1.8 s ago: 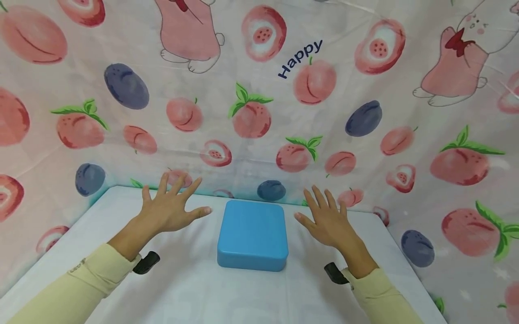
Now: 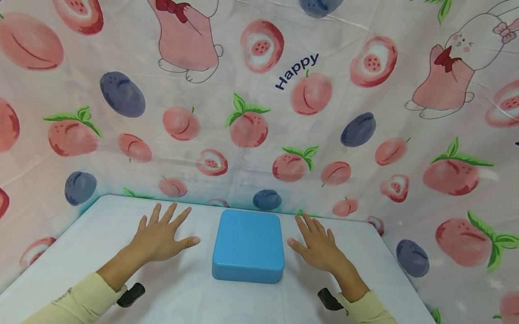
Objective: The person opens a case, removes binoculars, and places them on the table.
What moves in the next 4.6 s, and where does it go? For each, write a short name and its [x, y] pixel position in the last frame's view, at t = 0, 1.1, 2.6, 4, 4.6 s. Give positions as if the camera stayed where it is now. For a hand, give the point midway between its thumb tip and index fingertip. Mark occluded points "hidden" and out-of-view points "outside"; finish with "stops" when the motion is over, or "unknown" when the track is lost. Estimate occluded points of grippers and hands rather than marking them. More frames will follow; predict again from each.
blue square case lid: [249, 239] [249, 239] [249, 238] [244, 229] [235, 227]
left hand: [197, 224] [219, 223] [223, 233] [218, 218] [209, 215]
right hand: [294, 227] [278, 230] [278, 242] [277, 231] [269, 228]

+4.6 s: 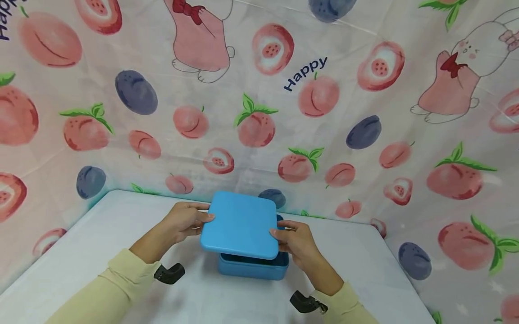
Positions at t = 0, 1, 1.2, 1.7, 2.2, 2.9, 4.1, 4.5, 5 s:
blue square case lid: [241, 224] [225, 222] [223, 222] [216, 220] [209, 218] [197, 217] [179, 219] [174, 221] [170, 223]
left hand: [216, 212] [199, 209] [197, 208] [190, 208] [182, 205] [170, 205] [155, 208] [152, 208] [148, 211]
right hand: [274, 226] [260, 223] [259, 223] [253, 222] [246, 219] [234, 218] [218, 219] [214, 221] [210, 222]

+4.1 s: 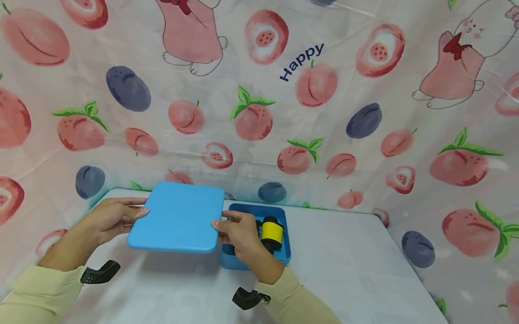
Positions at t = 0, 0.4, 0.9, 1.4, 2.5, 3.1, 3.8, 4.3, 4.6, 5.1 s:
blue square case lid: [178, 216] [173, 218] [169, 220] [162, 224] [158, 226] [154, 227] [153, 233] [151, 236] stops
left hand: [154, 205] [150, 206] [147, 209] [138, 213] [134, 216] [130, 217] [130, 222] [128, 226] stops
right hand: [218, 215] [214, 217] [209, 219] [202, 223] [196, 225] [192, 227] [190, 232] [188, 235] [187, 238] [187, 240]

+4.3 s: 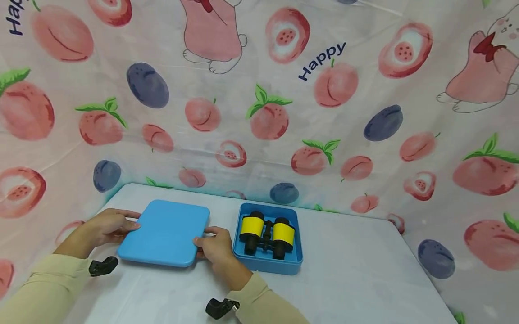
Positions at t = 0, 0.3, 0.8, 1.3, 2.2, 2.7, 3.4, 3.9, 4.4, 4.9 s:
left hand: [143, 221] [142, 222] [141, 224] [134, 224] [207, 215] [238, 219] [242, 224] stops
right hand: [200, 233] [199, 235] [200, 237] [200, 236] [236, 220] [261, 220] [264, 233] [262, 234] [262, 232] [267, 225]

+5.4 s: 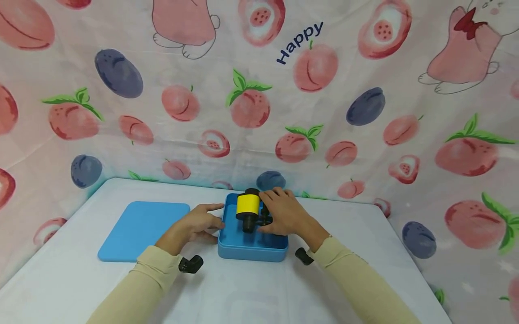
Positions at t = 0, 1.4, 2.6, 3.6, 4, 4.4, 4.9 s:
yellow and black binoculars: [263, 212] [293, 208] [308, 213] [320, 214] [323, 215] stops
right hand: [259, 211] [288, 208] [304, 213] [316, 214] [318, 214] stops

